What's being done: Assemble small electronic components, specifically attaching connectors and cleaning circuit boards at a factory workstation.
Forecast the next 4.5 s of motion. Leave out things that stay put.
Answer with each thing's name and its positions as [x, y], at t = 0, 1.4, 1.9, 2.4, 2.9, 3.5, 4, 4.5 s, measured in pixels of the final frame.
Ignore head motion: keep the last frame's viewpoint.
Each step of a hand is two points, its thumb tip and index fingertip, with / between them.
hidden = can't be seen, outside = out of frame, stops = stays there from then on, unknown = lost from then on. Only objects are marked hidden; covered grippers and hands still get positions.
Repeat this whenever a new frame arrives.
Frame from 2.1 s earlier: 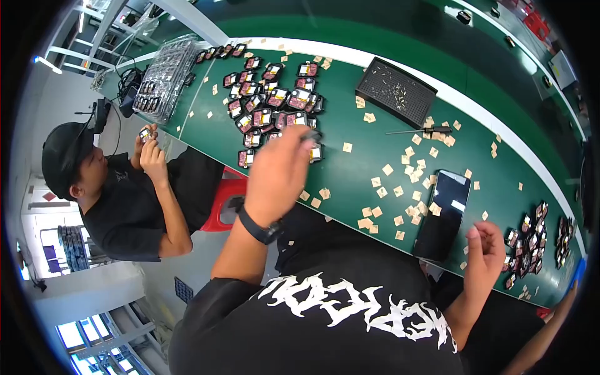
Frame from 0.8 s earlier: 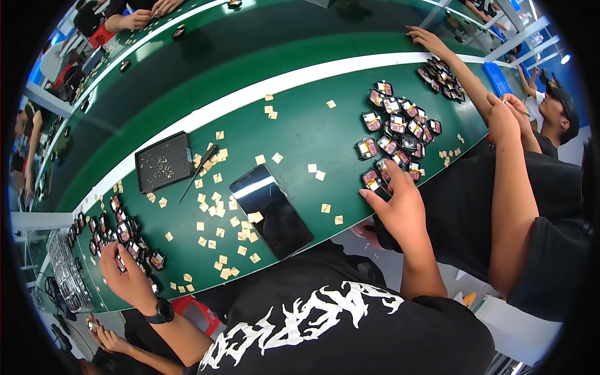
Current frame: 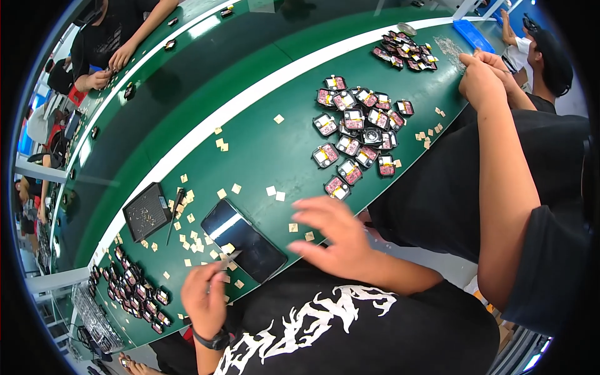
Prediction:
metal tweezers: [228, 260] [172, 261] stops
bunch of black watch modules: [351, 157] [344, 158] [340, 157] [341, 153] [341, 155] [340, 157] [341, 158] [337, 164]
black watch module with round dial: [371, 137] [371, 137] [371, 137] [330, 159] [332, 165] [326, 171] [326, 174] hidden
left hand: [220, 275]/[218, 268] [330, 220]/[340, 154] [317, 209]/[315, 133] [327, 211]/[334, 132] [326, 207]/[342, 133] [323, 208]/[338, 145] [325, 213]/[339, 140] [321, 213]/[337, 140]
right hand: [297, 246]/[301, 217] [350, 193]/[368, 158] [374, 152]/[393, 124] [364, 152]/[376, 126] [347, 207]/[352, 132] [338, 204]/[350, 164] [337, 204]/[354, 145] [336, 209]/[333, 152]

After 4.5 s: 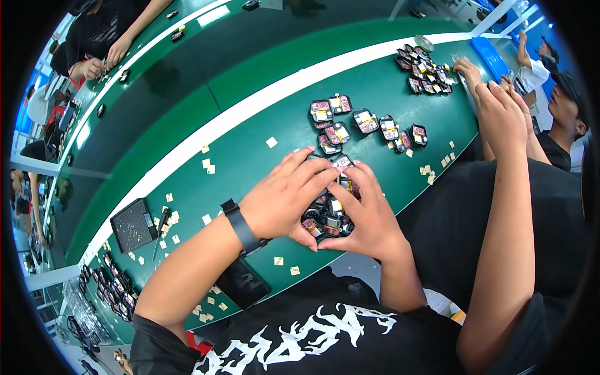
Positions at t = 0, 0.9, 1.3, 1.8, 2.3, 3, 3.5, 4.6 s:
bunch of black watch modules: [330, 203] [321, 191] [320, 190] [311, 193] [287, 184] [265, 182] [252, 163] [106, 309]
left hand: [310, 246]/[334, 172] [325, 167]/[315, 143] [325, 155]/[328, 148] [314, 155]/[326, 148] [288, 146]/[306, 150] [259, 144]/[277, 146] [246, 122]/[250, 115] [92, 305]/[92, 295]
right hand: [326, 241]/[328, 186] [309, 232]/[309, 184] [305, 225]/[306, 183] [302, 215]/[293, 187] [283, 208]/[274, 178] [272, 201]/[256, 183] [237, 176]/[216, 171] [115, 304]/[105, 315]

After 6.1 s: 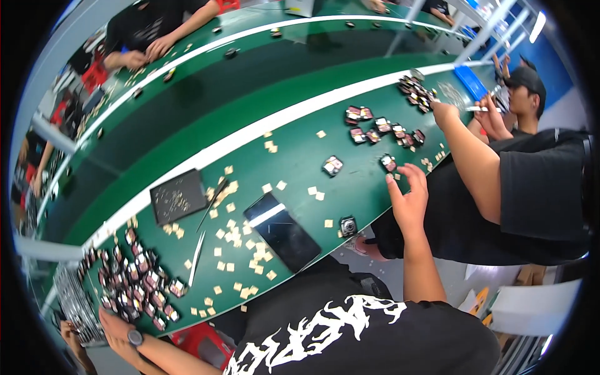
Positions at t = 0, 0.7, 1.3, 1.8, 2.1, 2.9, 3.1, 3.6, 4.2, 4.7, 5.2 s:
bunch of black watch modules: [380, 129] [378, 129] [375, 123] [371, 124] [372, 125] [367, 137] [365, 138] [363, 145] [375, 149] [367, 151] [371, 142]
black watch module with round dial: [348, 226] [348, 226] [348, 226] [348, 226] [348, 226] [348, 226] [352, 173] [361, 170] hidden hidden hidden
left hand: [100, 310]/[98, 307] [356, 251]/[378, 215] [355, 142]/[350, 108] [350, 123]/[350, 112] [346, 126]/[347, 110] [318, 198]/[360, 142] [334, 186]/[364, 125] [344, 175]/[370, 125] [348, 183]/[373, 131] [351, 178]/[373, 131] [367, 168]/[378, 125]
right hand: [390, 180]/[399, 168] [377, 144]/[389, 131] [371, 143]/[382, 121] [378, 140]/[386, 128] [378, 151]/[393, 129] [360, 196]/[367, 144] [360, 184]/[368, 132] [358, 191]/[357, 136] [374, 197]/[384, 144] [356, 192]/[364, 139] [362, 170]/[369, 132]

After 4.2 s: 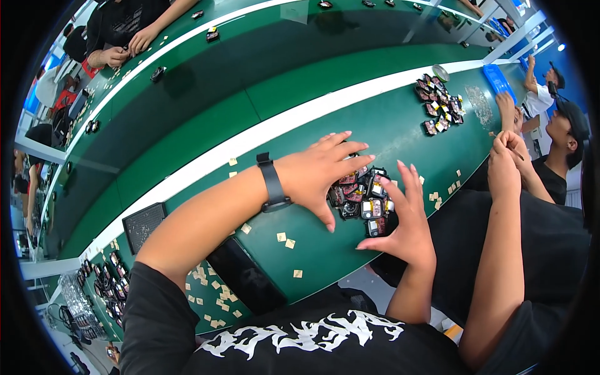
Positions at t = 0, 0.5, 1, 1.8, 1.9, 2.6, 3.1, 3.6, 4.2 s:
bunch of black watch modules: [362, 195] [352, 196] [365, 178] [369, 162] [365, 158] [147, 216] [100, 293] [102, 297] [103, 297]
left hand: [328, 221]/[368, 158] [334, 214]/[368, 158] [356, 203]/[377, 149] [352, 190]/[375, 133] [351, 187]/[371, 131] [157, 247]/[132, 197] [110, 303]/[87, 277] [111, 300]/[88, 289] [109, 297]/[94, 291]
right hand: [358, 242]/[379, 180] [338, 232]/[353, 171] [351, 201]/[362, 159] [362, 172]/[361, 145] [356, 169]/[356, 142] [164, 219]/[131, 202] [112, 298]/[93, 293] [113, 295]/[97, 295] [118, 300]/[99, 291]

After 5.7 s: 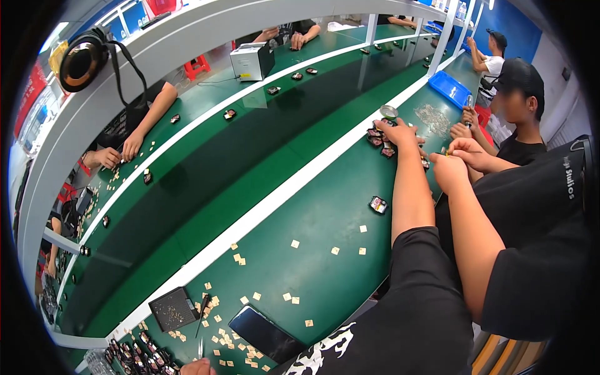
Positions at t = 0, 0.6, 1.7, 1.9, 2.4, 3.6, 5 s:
bunch of watch modules with loose batteries: [392, 139] [381, 143] [329, 199] [322, 217] [301, 258] stops
left hand: [211, 372]/[207, 364] [221, 365]/[217, 357] [228, 373]/[225, 365] [228, 374]/[225, 366] outside/[223, 370] [231, 373]/[228, 366] [261, 371]/[260, 365]
right hand: [377, 122]/[400, 119] [366, 138]/[377, 130] [305, 207]/[307, 180] [295, 232]/[294, 204] [368, 145]/[380, 130] [338, 170]/[351, 154] [297, 237]/[291, 240]

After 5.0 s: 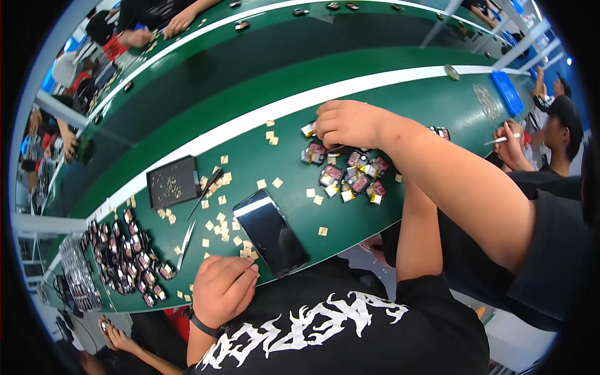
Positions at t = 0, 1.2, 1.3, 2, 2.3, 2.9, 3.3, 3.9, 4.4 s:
metal tweezers: [186, 244] [186, 244] [186, 244] [192, 259] [196, 268] [208, 265] [210, 266] [212, 268] [212, 274]
black watch module with loose battery: hidden [202, 273] [199, 273] [177, 274] [175, 276] [183, 275] [187, 276] [182, 279] [185, 284]
left hand: [250, 278]/[253, 269] [204, 279]/[199, 261] [201, 279]/[196, 261] [179, 289]/[169, 262] [180, 289]/[164, 265] [184, 283]/[177, 266] [187, 283]/[183, 263] [186, 287]/[176, 269] [187, 292]/[181, 274]
right hand: [335, 138]/[329, 137] [202, 236]/[191, 233] [203, 236]/[194, 233] [205, 268]/[194, 255] [203, 274]/[204, 269] [206, 279]/[211, 268] [204, 284]/[201, 268] [214, 280]/[214, 275] [210, 285]/[212, 278]

